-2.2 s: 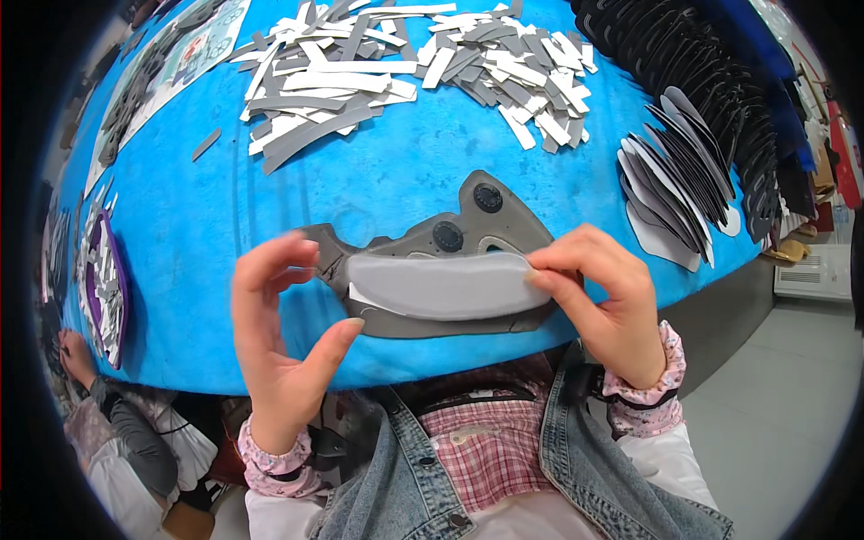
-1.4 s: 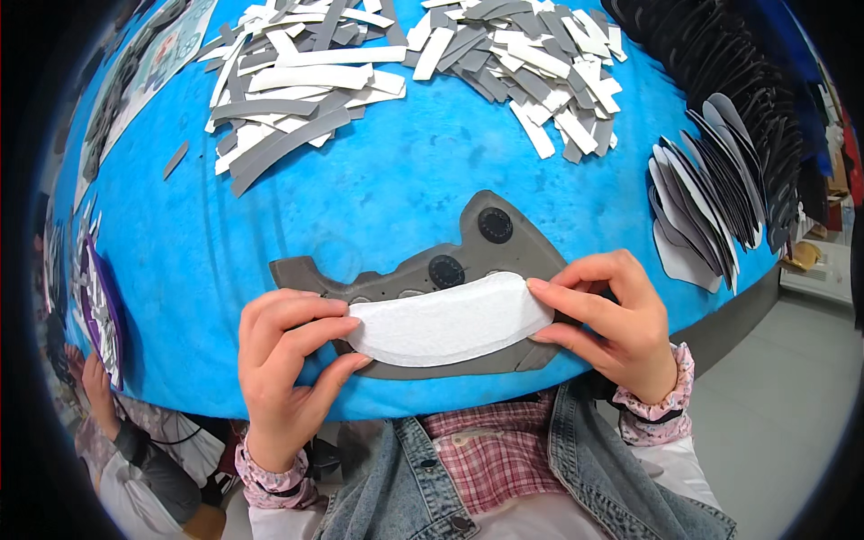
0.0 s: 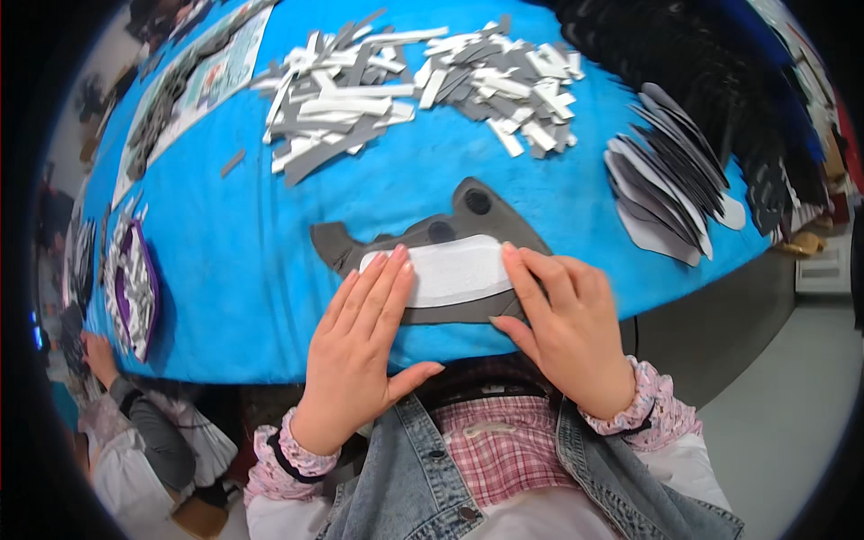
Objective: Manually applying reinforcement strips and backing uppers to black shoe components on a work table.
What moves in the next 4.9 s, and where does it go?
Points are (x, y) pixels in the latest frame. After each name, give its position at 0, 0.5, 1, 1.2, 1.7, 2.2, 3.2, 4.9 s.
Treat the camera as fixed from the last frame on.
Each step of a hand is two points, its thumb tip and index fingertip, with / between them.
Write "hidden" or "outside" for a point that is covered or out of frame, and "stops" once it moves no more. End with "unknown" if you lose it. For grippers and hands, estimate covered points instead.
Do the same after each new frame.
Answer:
black shoe component with grey back: (452, 229) (644, 302) (730, 135) (737, 119) (792, 153) (792, 153) hidden hidden
left hand: (449, 373)/(413, 269) (288, 376)/(284, 318) (317, 350)/(307, 302) (333, 346)/(327, 298) (484, 287)/(537, 209) (658, 161)/(669, 86) (393, 108)/(414, 65) (156, 79)/(138, 90)
right hand: (509, 324)/(520, 251) (664, 320)/(659, 280) (712, 162)/(715, 152) (707, 126)/(704, 138) (676, 121)/(681, 97) (703, 163)/(724, 130) unknown

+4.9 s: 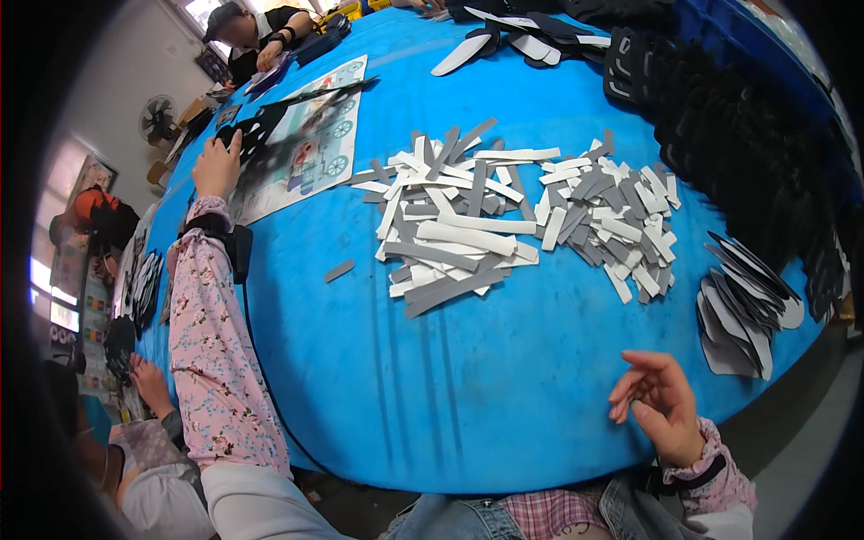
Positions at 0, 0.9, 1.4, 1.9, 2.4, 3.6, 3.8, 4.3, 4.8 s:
black shoe component with grey back: (254, 128) (323, 266) (326, 480) (630, 479) (451, 351) (463, 391) (534, 411) (542, 371) (544, 368)
left hand: (240, 137)/(219, 143) (322, 327)/(287, 287) (231, 502)/(244, 505) outside (449, 375)/(481, 355) (465, 433)/(438, 383) (544, 449)/(521, 400) (555, 410)/(542, 403) (555, 408)/(540, 401)
right hand: (635, 407)/(627, 352) (623, 390)/(616, 345) (618, 388)/(602, 367) (665, 418)/(672, 377) (634, 369)/(643, 328) (616, 398)/(612, 373) (655, 411)/(648, 385) (634, 382)/(639, 368) (634, 382)/(639, 371)

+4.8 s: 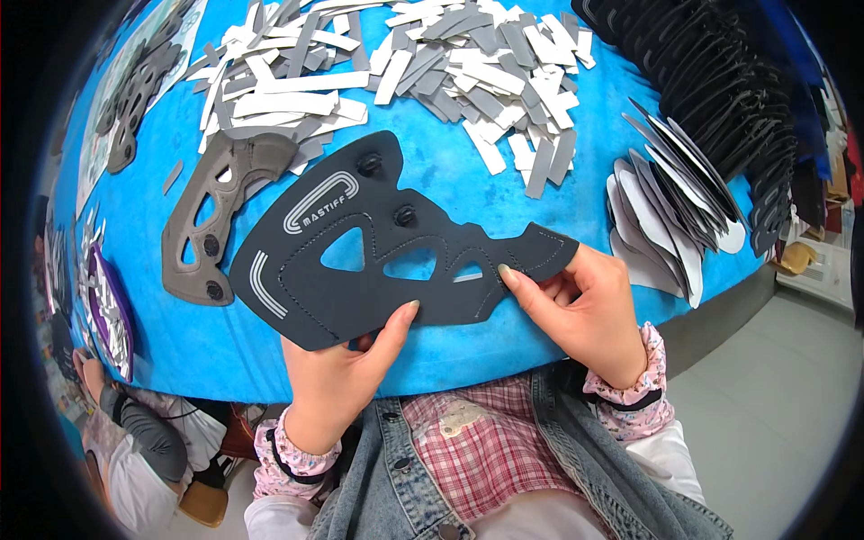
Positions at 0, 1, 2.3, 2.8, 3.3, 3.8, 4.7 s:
black shoe component with grey back: (389, 259) (527, 159) (538, 165) (535, 166) (518, 162) (424, 296) (436, 292)
black shoe component with grey back: (213, 200) (206, 213) (157, 263) stops
long grey and white strip: hidden hidden (410, 291) (442, 306) (412, 315) (430, 306) (430, 306)
left hand: (409, 311)/(391, 300) (215, 267)/(163, 217) (381, 289)/(376, 280) (418, 315)/(411, 295) (366, 326)/(343, 290) (330, 347)/(304, 305) (338, 347)/(305, 297)
right hand: (513, 282)/(521, 267) (598, 231)/(591, 208) (608, 240)/(601, 213) (614, 243)/(604, 214) (616, 251)/(603, 218) (512, 307)/(532, 297) (534, 293)/(539, 278)

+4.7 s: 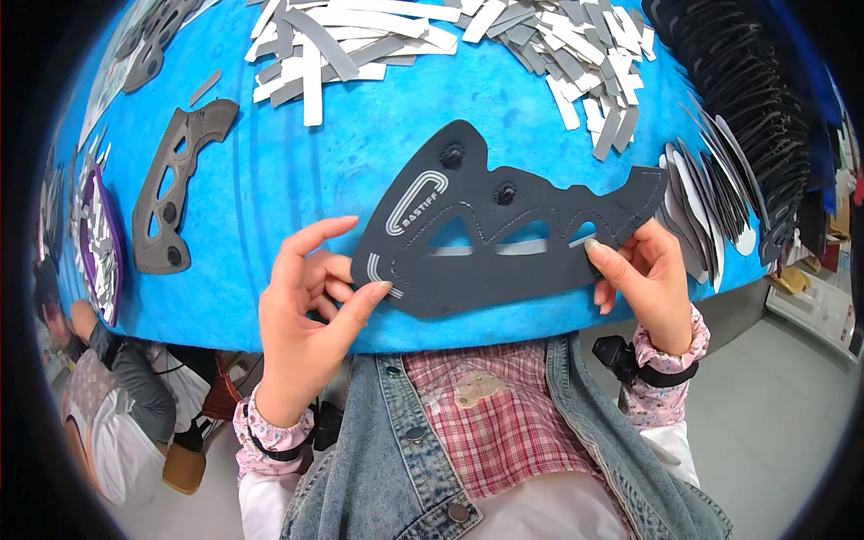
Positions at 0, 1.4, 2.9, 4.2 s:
black shoe component with grey back: (499, 236) (493, 231) (507, 200) (531, 181)
left hand: (381, 287)/(350, 228) (371, 286)/(340, 222) (402, 262)/(406, 190) (439, 286)/(328, 175)
right hand: (591, 251)/(592, 240) (578, 244)/(589, 252) (537, 284)/(520, 238) (587, 256)/(549, 242)

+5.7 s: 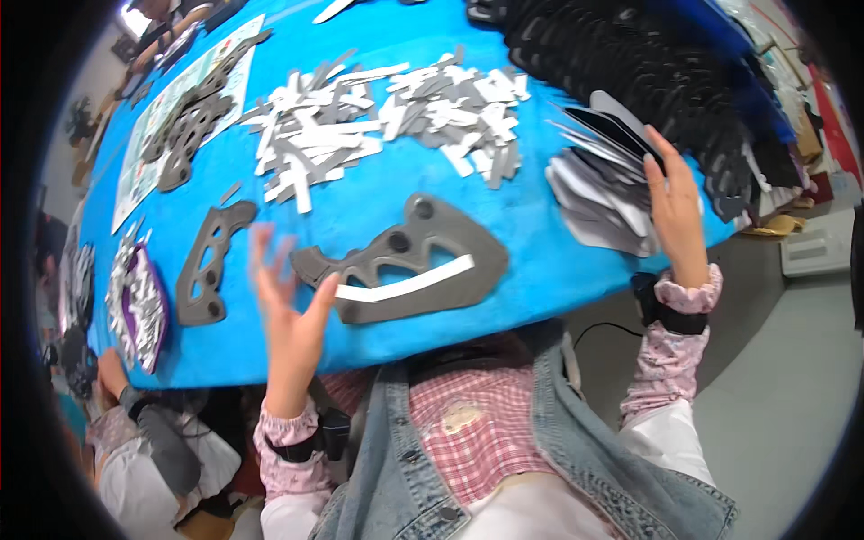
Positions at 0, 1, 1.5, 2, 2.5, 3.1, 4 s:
white oblong backing piece: (621, 117) (387, 280) (404, 316) (405, 279) stops
left hand: (327, 281)/(271, 227) (391, 308)/(359, 245) (415, 346)/(382, 254) (357, 317)/(347, 279) (356, 318)/(343, 296) (352, 316)/(336, 295) unknown
right hand: (648, 162)/(651, 136) (438, 294)/(430, 270) (439, 305)/(434, 278) (479, 263)/(490, 260) stops

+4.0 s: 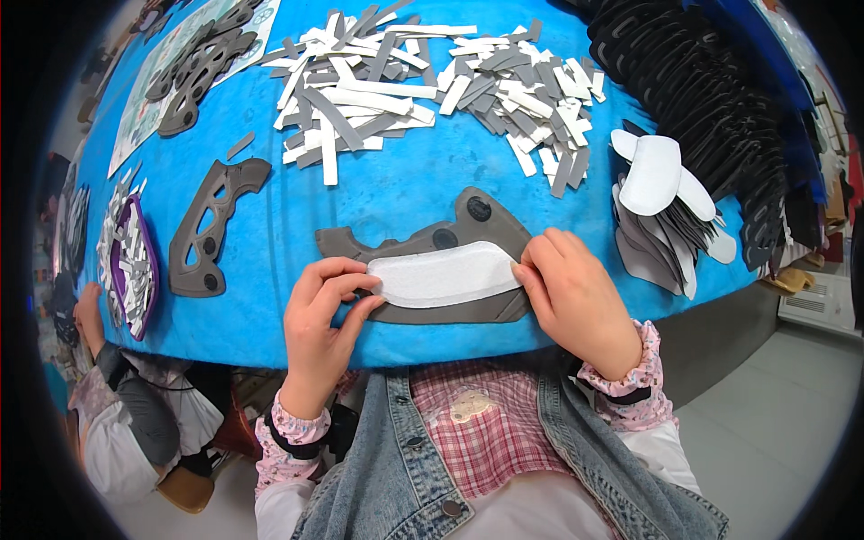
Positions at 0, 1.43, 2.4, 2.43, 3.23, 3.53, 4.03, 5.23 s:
black shoe component with grey back: (207, 223) (207, 223) (414, 337) (418, 323) (296, 223) (295, 219) (309, 231) (416, 282)
short grey and white strip: hidden hidden hidden hidden (555, 180) (485, 298) stops
right hand: (524, 273)/(535, 268) (738, 210)/(746, 203) (497, 356)/(493, 321) (496, 358)/(491, 329) (537, 245)/(559, 203) (512, 296)/(525, 291) (497, 316)/(502, 289) (512, 304)/(525, 295)

